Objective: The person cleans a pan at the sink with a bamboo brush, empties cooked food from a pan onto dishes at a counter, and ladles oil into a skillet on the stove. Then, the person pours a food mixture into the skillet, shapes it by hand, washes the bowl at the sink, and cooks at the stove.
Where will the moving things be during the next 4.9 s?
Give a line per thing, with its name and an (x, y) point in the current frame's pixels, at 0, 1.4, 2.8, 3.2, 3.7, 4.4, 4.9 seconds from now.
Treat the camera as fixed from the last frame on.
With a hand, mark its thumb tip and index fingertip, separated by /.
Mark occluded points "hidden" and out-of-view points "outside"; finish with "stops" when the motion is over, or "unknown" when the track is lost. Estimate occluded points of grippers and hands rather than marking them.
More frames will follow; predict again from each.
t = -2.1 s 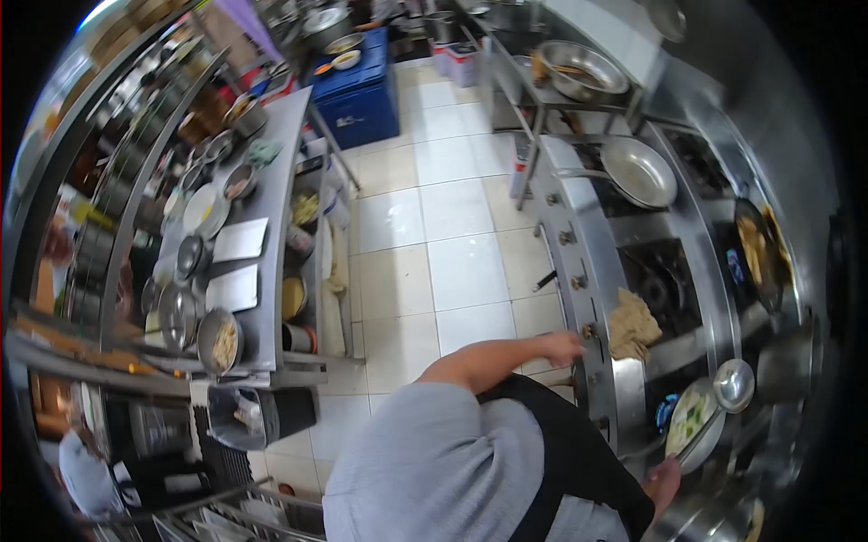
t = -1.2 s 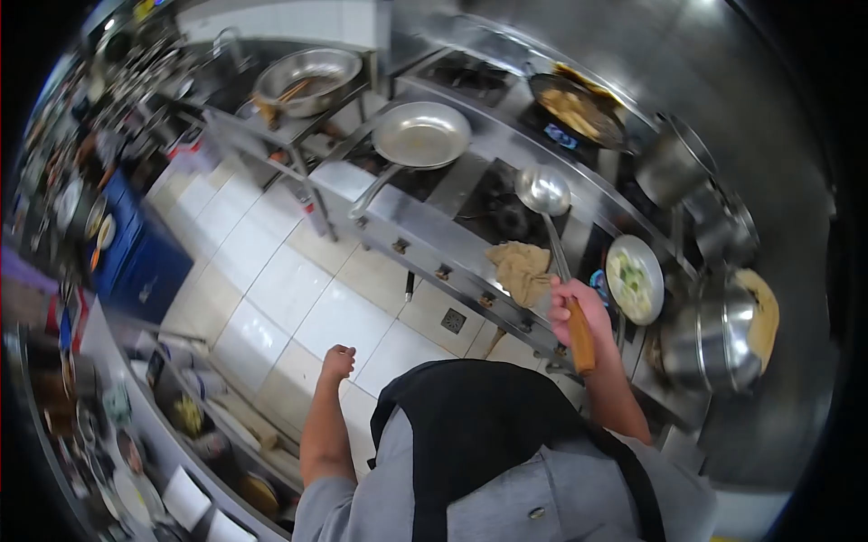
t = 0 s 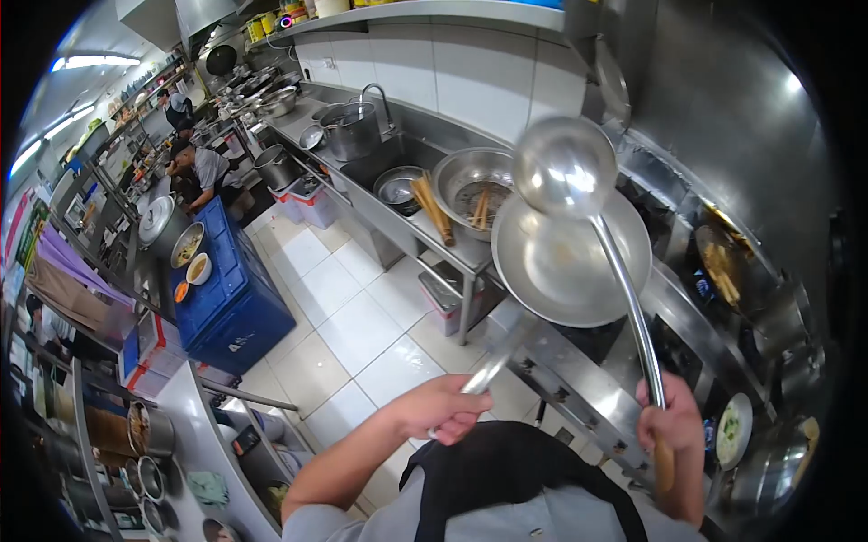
steel ladle with wooden handle: (604, 237) (313, 97) (344, 141) (333, 138) (320, 138) (343, 141) (355, 153)
silver long-handled frying pan: (567, 257) (329, 137) (360, 143) (358, 143) (355, 142) (362, 145) (378, 148)
left hand: (491, 400)/(479, 403) (296, 184)/(290, 184) (323, 187)/(321, 188) (322, 189)/(321, 189) (319, 190)/(319, 188) (324, 198)/(324, 197) (328, 203)/(327, 200)
right hand: (645, 420)/(646, 403) (325, 105)/(325, 108) (377, 194)/(382, 200) (352, 201)/(360, 199) (331, 191)/(340, 194) (359, 201)/(369, 197) (361, 202)/(363, 209)

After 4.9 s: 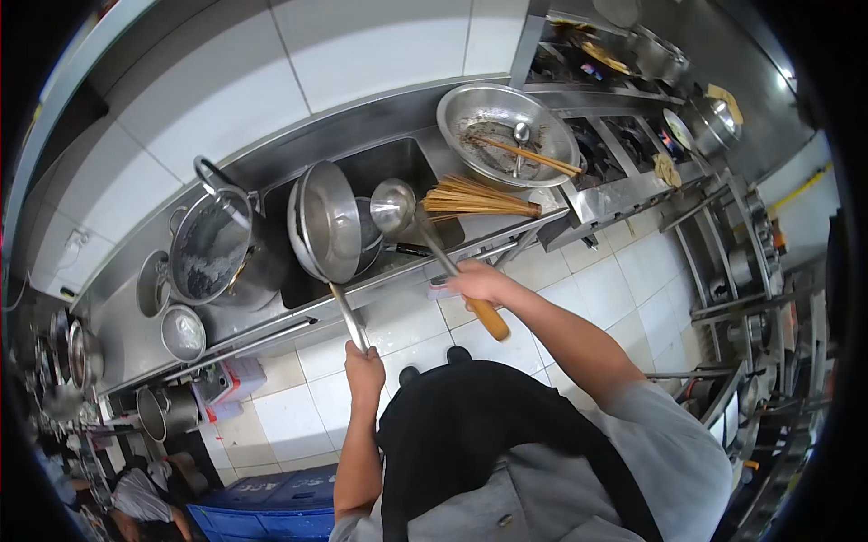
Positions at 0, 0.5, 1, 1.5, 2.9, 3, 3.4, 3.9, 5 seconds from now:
steel ladle with wooden handle: (430, 241) (374, 275) stops
silver long-handled frying pan: (328, 224) (335, 219) (330, 228) (334, 231) (355, 208) (354, 208) (354, 209) (351, 210) (348, 204)
bamboo wok brush: (477, 199) (453, 193) (332, 243) (337, 225) (328, 246) (343, 251) (370, 197) (359, 217) (465, 204)
left hand: (371, 348)/(360, 348) (389, 338)/(381, 341) (389, 342)/(382, 346) (390, 345)/(381, 348) (397, 329)/(388, 331) (398, 331)/(388, 332) (399, 325)/(392, 329) (398, 327)/(391, 331) (369, 332)/(360, 333)
right hand: (452, 285)/(455, 289) (504, 227)/(497, 197) (377, 248)/(367, 230) (385, 247)/(388, 236) (371, 251)/(348, 221) (397, 267)/(376, 241) (413, 226)/(401, 210) (394, 240)/(385, 227) (467, 231)/(480, 216)

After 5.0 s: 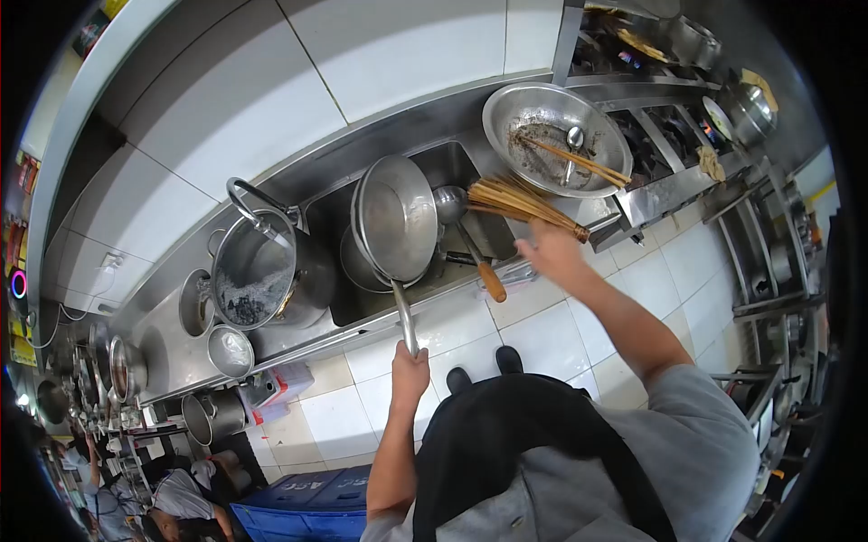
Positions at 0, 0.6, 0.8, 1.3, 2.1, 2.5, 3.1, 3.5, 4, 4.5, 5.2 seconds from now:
steel ladle with wooden handle: (468, 238) (455, 212) (448, 193) (253, 253) (252, 285) (367, 222) (455, 214) (460, 189) (476, 167) (256, 233) (264, 261)
silver long-handled frying pan: (396, 220) (368, 237) (364, 242) (354, 258) (364, 267) (370, 245) (414, 231) (394, 225) (364, 214) (388, 280) (368, 311)
left hand: (423, 350)/(413, 351) (408, 363)/(396, 362) (404, 362)/(394, 361) (403, 362)/(396, 363) (406, 357)/(393, 366) (397, 343)/(386, 355) (407, 317)/(398, 331) (428, 339)/(416, 343) (411, 350)/(404, 356) (431, 400)/(425, 404) (410, 427)/(402, 429)
right hand: (521, 247)/(534, 230) (505, 298)/(508, 276) (529, 301)/(530, 278) (374, 288)/(359, 256) (337, 295)/(333, 285) (523, 269)/(489, 247) (536, 276)/(530, 254) (560, 263)/(550, 242) (582, 300)/(573, 280) (348, 186)/(341, 177) (323, 231)/(323, 216)

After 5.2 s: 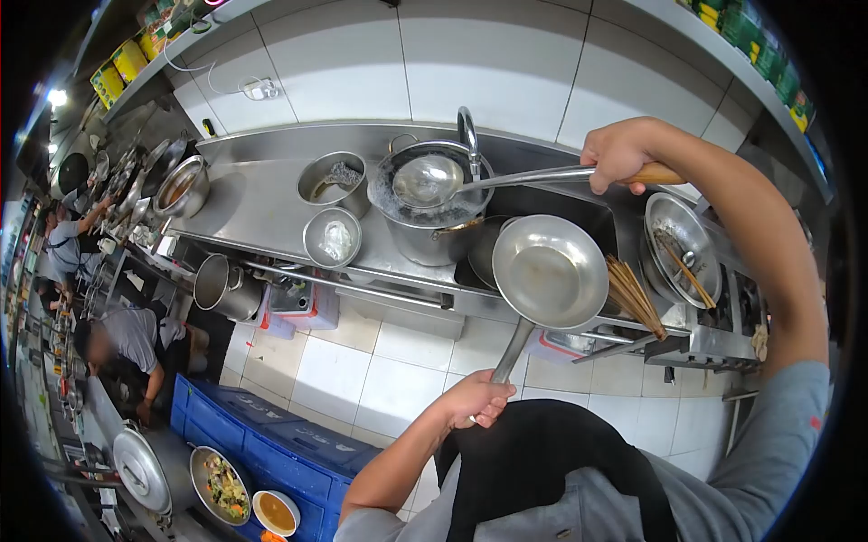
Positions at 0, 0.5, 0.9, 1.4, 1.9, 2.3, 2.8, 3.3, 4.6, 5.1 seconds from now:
steel ladle with wooden handle: (511, 179) (544, 159) (615, 193) (636, 255) (629, 227) (545, 133) (503, 165) (530, 165) (633, 228) (538, 152)
silver long-handled frying pan: (549, 272) (554, 266) (562, 265) (568, 264) (566, 260) (556, 258) stops
left hand: (515, 389)/(504, 388) (515, 385)/(507, 384) (520, 378)/(508, 381) (534, 373)/(525, 376) (531, 374)/(522, 376) (528, 375)/(516, 376) (524, 373)/(518, 374) (524, 370)/(517, 371) (531, 375)/(520, 375) (529, 378)/(517, 379)
right hand: (606, 192)/(611, 183) (662, 177)/(667, 171) (727, 227)/(724, 221) (700, 290)/(700, 280) (701, 306)/(704, 292) (651, 176)/(642, 159) (597, 173)/(601, 166) (638, 171)/(638, 164) (705, 296)/(709, 283) (630, 177)/(627, 167)

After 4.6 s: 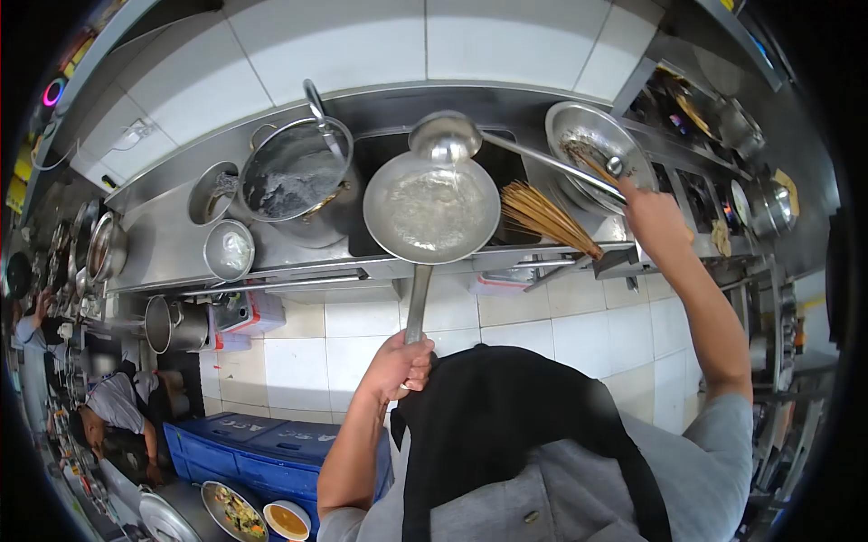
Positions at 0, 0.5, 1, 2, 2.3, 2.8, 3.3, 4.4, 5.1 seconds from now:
steel ladle with wooden handle: (519, 149) (352, 107) (320, 137) (441, 113) (507, 143) (499, 155) (443, 145) (443, 166) (435, 171)
silver long-handled frying pan: (431, 207) (422, 207) (413, 211) (419, 206) (433, 210) (443, 202) (443, 198) stops
right hand: (630, 208)/(631, 192) (475, 96)/(468, 85) (414, 102)/(419, 94) (619, 102)/(617, 95) (631, 145)/(632, 137) (598, 211)/(597, 199) (505, 175)/(505, 176) (499, 206)/(497, 201) (482, 218)/(486, 216)

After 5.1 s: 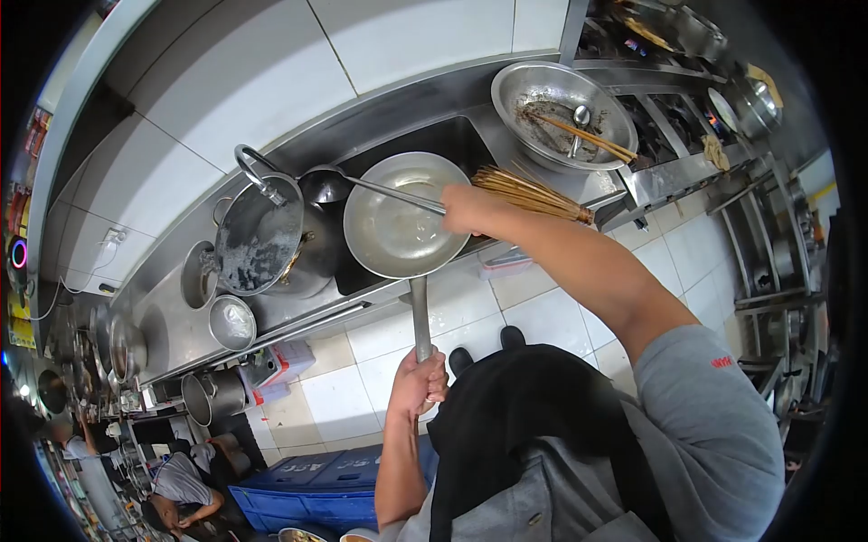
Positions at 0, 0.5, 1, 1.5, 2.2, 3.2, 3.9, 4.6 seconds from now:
steel ladle with wooden handle: (388, 192) (355, 191) (415, 147) (715, 220) (741, 277) (755, 194) (692, 122) (694, 121)
silver long-handled frying pan: (407, 217) (407, 218) (416, 222) (466, 166) (688, 105) (678, 120) (669, 116) (669, 115)
left hand: (441, 355)/(433, 359) (440, 356)/(432, 362) (434, 361)/(426, 369) (473, 343)/(473, 381) (737, 211)/(739, 218) (716, 190)/(716, 194) (707, 184)/(707, 190) (731, 243)/(729, 246)
right hand: (450, 224)/(455, 220) (410, 233)/(419, 231) (494, 233)/(501, 232) (729, 320)/(728, 329) (740, 309)/(739, 317) (784, 238)/(785, 241) (720, 156)/(721, 162) (694, 57)/(695, 55)

